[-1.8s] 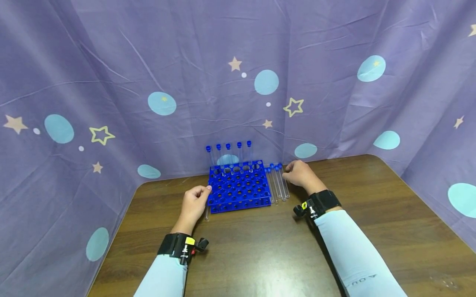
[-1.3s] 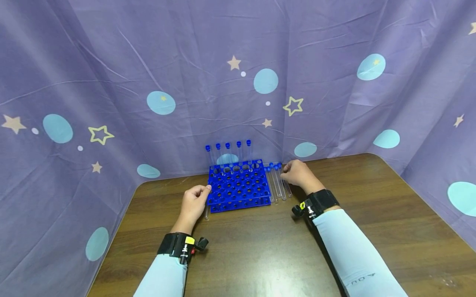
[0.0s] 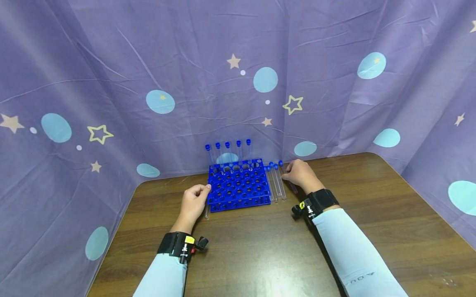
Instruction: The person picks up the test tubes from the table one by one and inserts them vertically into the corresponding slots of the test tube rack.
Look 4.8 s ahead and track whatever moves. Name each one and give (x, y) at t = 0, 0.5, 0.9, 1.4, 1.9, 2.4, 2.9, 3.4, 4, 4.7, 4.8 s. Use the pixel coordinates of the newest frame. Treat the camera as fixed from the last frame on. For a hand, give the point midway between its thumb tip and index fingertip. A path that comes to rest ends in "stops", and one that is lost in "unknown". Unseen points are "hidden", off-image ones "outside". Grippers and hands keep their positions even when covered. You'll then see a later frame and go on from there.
clear test tube with blue cap: (289, 179) (289, 179) (289, 178) (287, 175) (284, 170) (283, 164) (280, 157) (276, 153) (266, 144) (259, 146) (259, 147)
right hand: (280, 175) (280, 174) (280, 174) (279, 170) (278, 165) (276, 158) (274, 152) (269, 149) (259, 140) (255, 142) (255, 143)

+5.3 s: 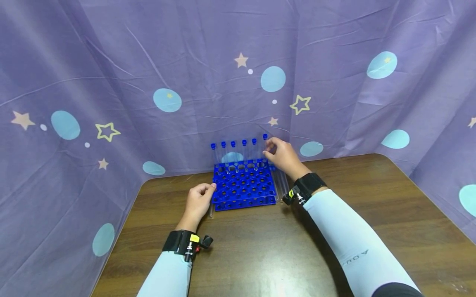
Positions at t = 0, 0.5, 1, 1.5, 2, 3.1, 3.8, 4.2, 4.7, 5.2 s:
right hand: (259, 149) (259, 152) (260, 155) (261, 156) (263, 160) (261, 170) stops

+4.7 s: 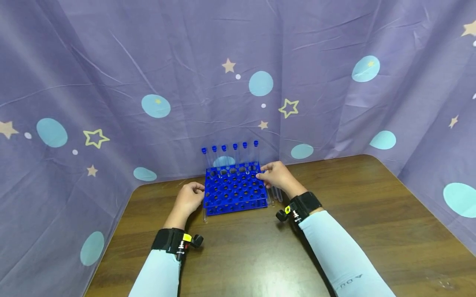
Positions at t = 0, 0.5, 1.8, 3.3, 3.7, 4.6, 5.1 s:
clear test tube with blue cap: (204, 207) (202, 207) (200, 206) (192, 184) (191, 172) (203, 167) (207, 173)
left hand: (198, 191) (196, 191) (197, 194) (185, 174) (183, 162) (195, 158) (200, 164)

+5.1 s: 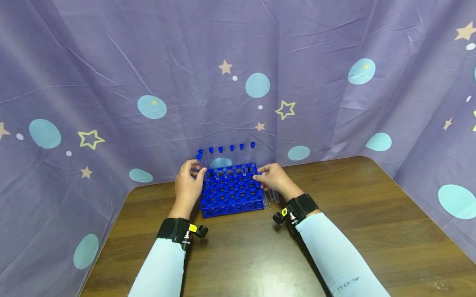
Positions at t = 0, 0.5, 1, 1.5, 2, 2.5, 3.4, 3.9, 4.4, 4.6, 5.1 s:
left hand: (197, 165) (198, 168) (198, 170) (198, 172) (199, 177) (193, 181) (199, 190) stops
right hand: (249, 175) (249, 175) (249, 175) (249, 175) (249, 175) (249, 175) (249, 175) (249, 175) (261, 171) (266, 169) (273, 172)

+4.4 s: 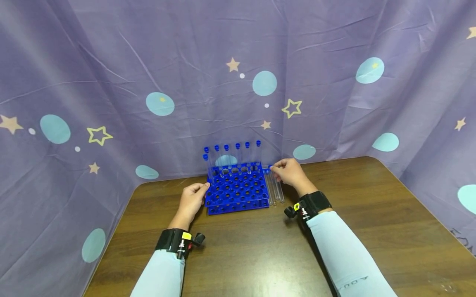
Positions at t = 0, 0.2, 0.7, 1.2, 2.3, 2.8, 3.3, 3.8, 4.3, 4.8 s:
clear test tube with blue cap: (280, 187) (280, 187) (280, 187) (280, 186) (284, 186) (284, 186) (284, 186) (284, 186) (285, 182) (283, 175)
right hand: (266, 169) (271, 168) (278, 171) (274, 175) (274, 177) (273, 178) (273, 178) (276, 178) (275, 171) (276, 163)

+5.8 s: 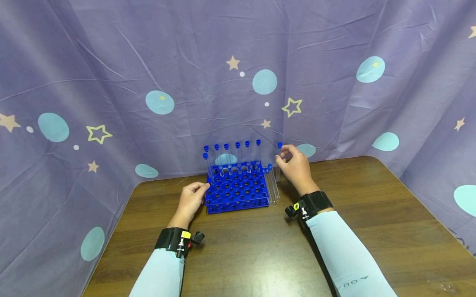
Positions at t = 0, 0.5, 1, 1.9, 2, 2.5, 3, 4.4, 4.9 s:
clear test tube with blue cap: (279, 164) (278, 162) (276, 159) (239, 152) (236, 151) (221, 154) (217, 160) (219, 168) (219, 168)
right hand: (274, 153) (274, 152) (273, 148) (236, 143) (232, 141) (215, 143) (211, 150) (211, 162) (219, 159)

